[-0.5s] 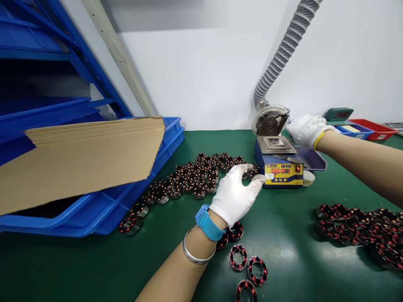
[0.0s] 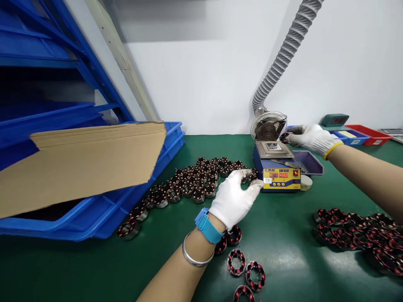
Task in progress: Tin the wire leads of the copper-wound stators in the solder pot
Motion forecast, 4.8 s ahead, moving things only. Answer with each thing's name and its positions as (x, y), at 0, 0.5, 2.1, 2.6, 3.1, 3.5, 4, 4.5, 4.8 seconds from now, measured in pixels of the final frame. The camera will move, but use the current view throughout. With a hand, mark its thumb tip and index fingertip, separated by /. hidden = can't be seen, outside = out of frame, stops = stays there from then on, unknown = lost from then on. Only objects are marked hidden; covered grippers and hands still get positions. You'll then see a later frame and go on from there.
copper-wound stator: (244, 296) (244, 296) (244, 296) (244, 296) (251, 288) (276, 245) (283, 238) (288, 232) (297, 233)
copper-wound stator: (255, 275) (255, 275) (255, 275) (255, 275) (258, 263) (277, 226) (286, 215) hidden hidden
copper-wound stator: (236, 262) (236, 262) (236, 262) (236, 262) (240, 262) (269, 213) (270, 211) stops
left hand: (259, 181)/(251, 172) (258, 181)/(251, 173) (262, 186)/(253, 177) (268, 247)/(251, 195) outside/(250, 222) (296, 266)/(277, 219) (298, 236)/(285, 218) (290, 233)/(287, 229) (306, 238)/(302, 236)

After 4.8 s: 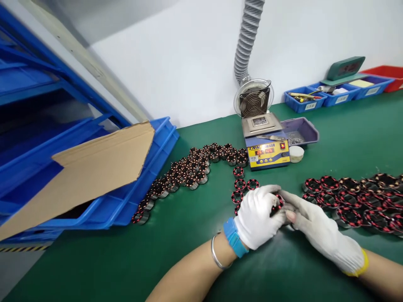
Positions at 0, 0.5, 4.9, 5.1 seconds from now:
copper-wound stator: (276, 205) (285, 214) (255, 148) (256, 141)
left hand: (283, 208)/(278, 207) (293, 229)/(290, 199) (275, 194)/(253, 169) (287, 212)/(264, 179)
right hand: (282, 209)/(272, 190) (283, 214)/(275, 195) (251, 148)/(254, 143) unknown

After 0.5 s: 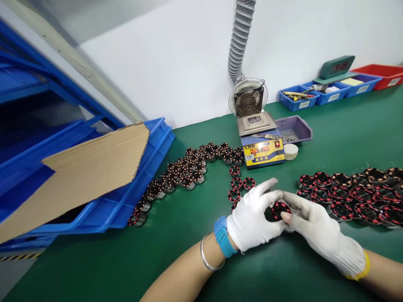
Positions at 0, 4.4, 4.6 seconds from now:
copper-wound stator: (280, 211) (251, 146) (252, 140)
left hand: (288, 225)/(285, 196) (271, 191)/(249, 167) (283, 208)/(260, 177)
right hand: (279, 210)/(271, 192) (246, 147)/(250, 142) unknown

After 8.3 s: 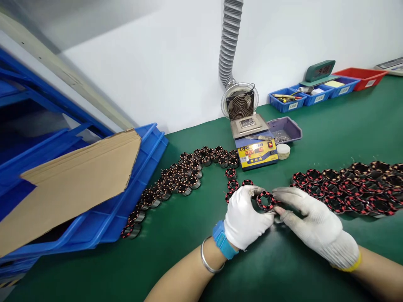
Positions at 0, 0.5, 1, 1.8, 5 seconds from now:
copper-wound stator: (265, 200) (263, 198) (262, 199) (282, 200) (240, 168)
left hand: (270, 207)/(262, 194) (266, 201)/(257, 191) (278, 210)/(262, 194) (267, 213)/(270, 220) (254, 190)/(236, 169)
right hand: (278, 205)/(271, 197) (286, 200)/(281, 194) (299, 202)/(292, 197) (283, 205)/(281, 186) (236, 166)/(238, 148)

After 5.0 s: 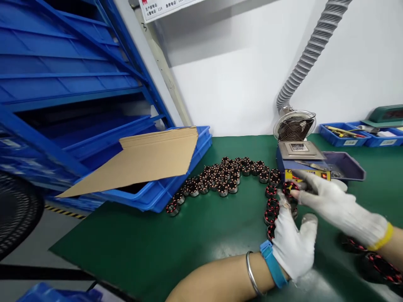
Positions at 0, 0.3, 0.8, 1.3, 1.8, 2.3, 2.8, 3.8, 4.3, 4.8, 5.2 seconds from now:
copper-wound stator: (291, 190) (286, 196) (304, 146) (300, 142) (299, 141) (305, 136) (333, 242) hidden hidden hidden hidden
copper-wound stator: hidden hidden hidden hidden hidden hidden (294, 212) (335, 243) (333, 253) (334, 246) (343, 239)
left hand: (314, 220)/(289, 190) (291, 203)/(275, 187) (323, 246)/(305, 209) (309, 240)/(302, 212) (302, 222)/(301, 212) (306, 227)/(302, 212) (306, 234)/(296, 217) (366, 279)/(331, 224) (337, 267)/(336, 232) (327, 256)/(332, 242) (335, 235)/(320, 239)
right hand: (291, 187)/(290, 170) (292, 198)/(285, 200) (304, 149)/(305, 143) (299, 145)/(302, 138) (299, 144)/(302, 137) (303, 142)/(306, 134) (343, 241)/(326, 233) (335, 260)/(320, 227) (340, 267)/(316, 235) (342, 258)/(333, 229) (347, 250)/(341, 225)

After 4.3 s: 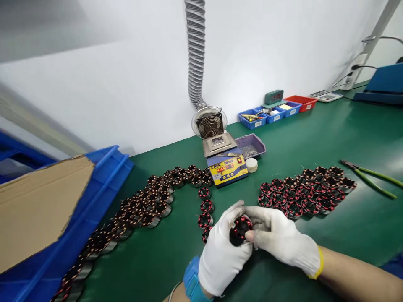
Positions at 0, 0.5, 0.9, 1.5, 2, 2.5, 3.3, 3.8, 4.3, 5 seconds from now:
copper-wound stator: (241, 229) (246, 220) (251, 210) (231, 153) (221, 122) hidden hidden (225, 207) (221, 129) (222, 131)
left hand: (248, 236)/(243, 208) (243, 231)/(247, 215) (225, 221)/(225, 227) (213, 215)/(229, 228) (274, 252)/(270, 250) (275, 249)/(270, 251) (240, 218)/(222, 194) (230, 215)/(218, 198) (247, 220)/(226, 195) (251, 223)/(233, 196)
right hand: (245, 238)/(232, 219) (250, 227)/(245, 204) (253, 217)/(251, 197) unknown

